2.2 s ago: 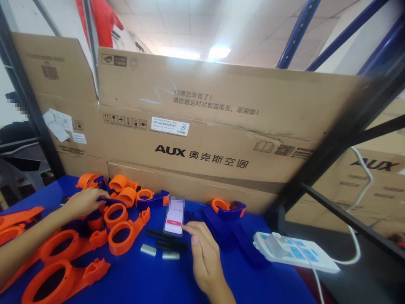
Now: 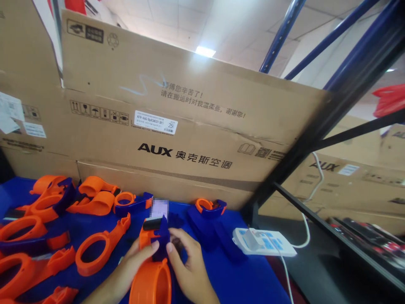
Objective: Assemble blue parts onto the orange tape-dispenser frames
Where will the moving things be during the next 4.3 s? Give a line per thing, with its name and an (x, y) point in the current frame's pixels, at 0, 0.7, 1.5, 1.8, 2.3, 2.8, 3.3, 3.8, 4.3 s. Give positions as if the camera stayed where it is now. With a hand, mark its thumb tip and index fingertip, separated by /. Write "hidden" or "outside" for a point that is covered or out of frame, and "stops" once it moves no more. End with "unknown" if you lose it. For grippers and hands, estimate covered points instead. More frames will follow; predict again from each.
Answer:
orange tape-dispenser frame: (151, 274) (148, 277) (150, 277) (149, 278) (144, 279) (146, 279) (134, 286) (145, 278) (134, 267)
long blue plastic cover: (161, 240) (160, 249) (162, 248) (155, 261) (154, 259) (156, 257) (151, 264) (159, 255) (168, 255)
small blue end cap: hidden hidden hidden hidden hidden (161, 234) (155, 243) (153, 236) hidden
black plastic strip: (152, 225) (156, 229) (154, 230) (150, 234) (149, 234) (150, 234) (142, 241) (141, 233) hidden
left hand: (159, 240)/(160, 234) (153, 251)/(158, 237) (159, 241)/(158, 220) (160, 239)/(158, 231) (156, 239)/(157, 226) (158, 238)/(158, 230) (151, 247)/(151, 240) (151, 236)/(153, 227) (142, 214)/(154, 214)
right hand: (171, 243)/(168, 231) (167, 244)/(159, 244) (166, 245)/(160, 232) (161, 247)/(155, 232) (162, 247)/(153, 248) (163, 248)/(158, 239) (156, 260)/(154, 263) (162, 245)/(159, 247) (176, 230)/(171, 239)

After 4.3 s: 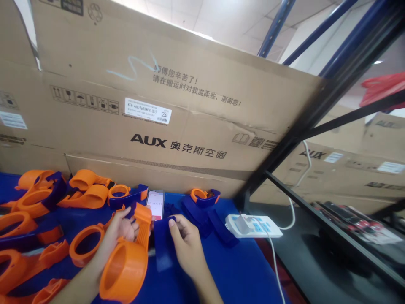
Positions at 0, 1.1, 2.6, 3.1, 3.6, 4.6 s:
orange tape-dispenser frame: (130, 255) (141, 255) (142, 267) (140, 262) (143, 265) (143, 265)
long blue plastic cover: (163, 242) (213, 211) (218, 222) stops
small blue end cap: hidden (147, 214) (159, 232) (154, 223) stops
left hand: (136, 205)/(148, 204) (146, 213)/(152, 214) (154, 226)/(155, 225) (149, 220)/(154, 217) (147, 226)/(149, 222) (149, 222)/(151, 222)
right hand: (171, 218)/(166, 228) (210, 205)/(208, 197) (161, 238)/(157, 219) (159, 236)/(156, 219) stops

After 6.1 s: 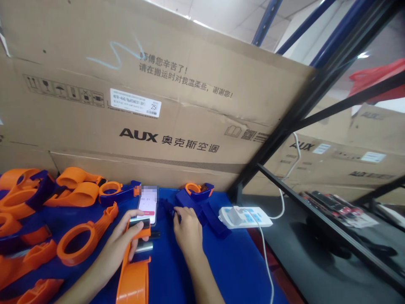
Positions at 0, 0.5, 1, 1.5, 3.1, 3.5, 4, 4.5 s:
orange tape-dispenser frame: (133, 267) (133, 265) (127, 257) (126, 253) hidden (90, 243) (88, 243) (86, 242)
black plastic strip: (139, 224) (144, 224) (164, 210) (156, 226) (138, 233) stops
silver metal blade: (139, 219) (142, 218) (128, 207) (122, 205) (137, 227) (131, 236) (121, 249) (121, 248)
left hand: (142, 219)/(144, 213) (146, 221)/(145, 213) (132, 209)/(135, 204) (127, 207)/(128, 201) unknown
right hand: (178, 213)/(172, 209) (161, 219)/(156, 212) (168, 215)/(167, 207) (167, 229)/(163, 222) (145, 231)/(144, 236) (122, 251)/(123, 252) (124, 255)/(128, 245) (124, 256)/(122, 253)

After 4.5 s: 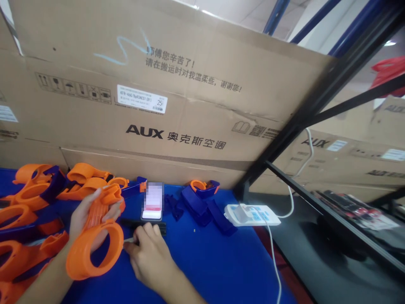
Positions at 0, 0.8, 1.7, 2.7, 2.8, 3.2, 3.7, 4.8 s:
orange tape-dispenser frame: (97, 234) (113, 238) (148, 227) (70, 184) (83, 185) (76, 196) (91, 209) (91, 209)
orange tape-dispenser frame: (89, 188) (89, 188) (89, 188) (89, 188) (89, 188) (89, 188) (90, 190) (163, 219)
left hand: (106, 190)/(109, 194) (121, 194)/(129, 193) (135, 201)/(134, 190) (81, 191)/(89, 195) (80, 194)/(90, 196) (75, 199)/(80, 199) (88, 188)/(90, 176) (153, 204)/(152, 199)
right hand: (132, 249)/(130, 245) (180, 207)/(175, 206) (149, 259)/(155, 213) (165, 237)/(173, 203) (165, 234)/(171, 203) (171, 232)/(177, 202) (170, 231)/(172, 204) (175, 225)/(177, 200)

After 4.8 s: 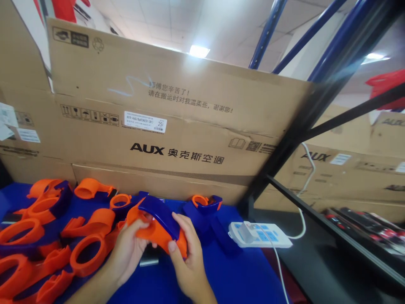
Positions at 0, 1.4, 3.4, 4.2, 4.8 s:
orange tape-dispenser frame: (158, 232) (149, 250) hidden (147, 241) (150, 248)
long blue plastic cover: (160, 215) (160, 233) (208, 218) (197, 216) (197, 216)
left hand: (151, 219)/(151, 214) (154, 224)/(156, 222) unknown
right hand: (172, 241)/(175, 215) (167, 233)/(168, 219) (206, 214)/(204, 206) (160, 235)/(161, 216) (163, 237)/(159, 225)

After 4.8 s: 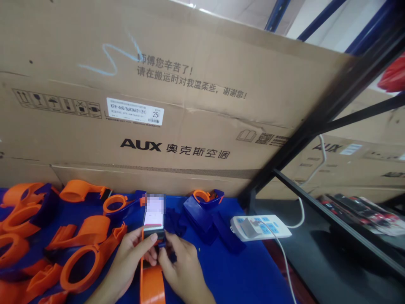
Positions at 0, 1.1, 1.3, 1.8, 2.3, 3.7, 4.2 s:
orange tape-dispenser frame: (151, 274) (144, 275) (144, 275) (151, 275) (151, 272) (144, 291) (130, 302)
small blue end cap: (161, 239) (156, 230) (156, 229) (156, 229) (157, 228) (159, 238) (174, 238)
left hand: (158, 233)/(160, 236) (152, 227)/(155, 224) (150, 226)/(153, 219) (152, 227)/(153, 221) (152, 226)/(153, 221) (156, 236)/(159, 228) (152, 240)/(155, 236)
right hand: (165, 247)/(160, 233) (163, 242)/(159, 229) (165, 241)/(159, 228) (163, 242)/(157, 226) (162, 244)/(157, 222) (162, 248)/(160, 226) (175, 236)/(167, 228)

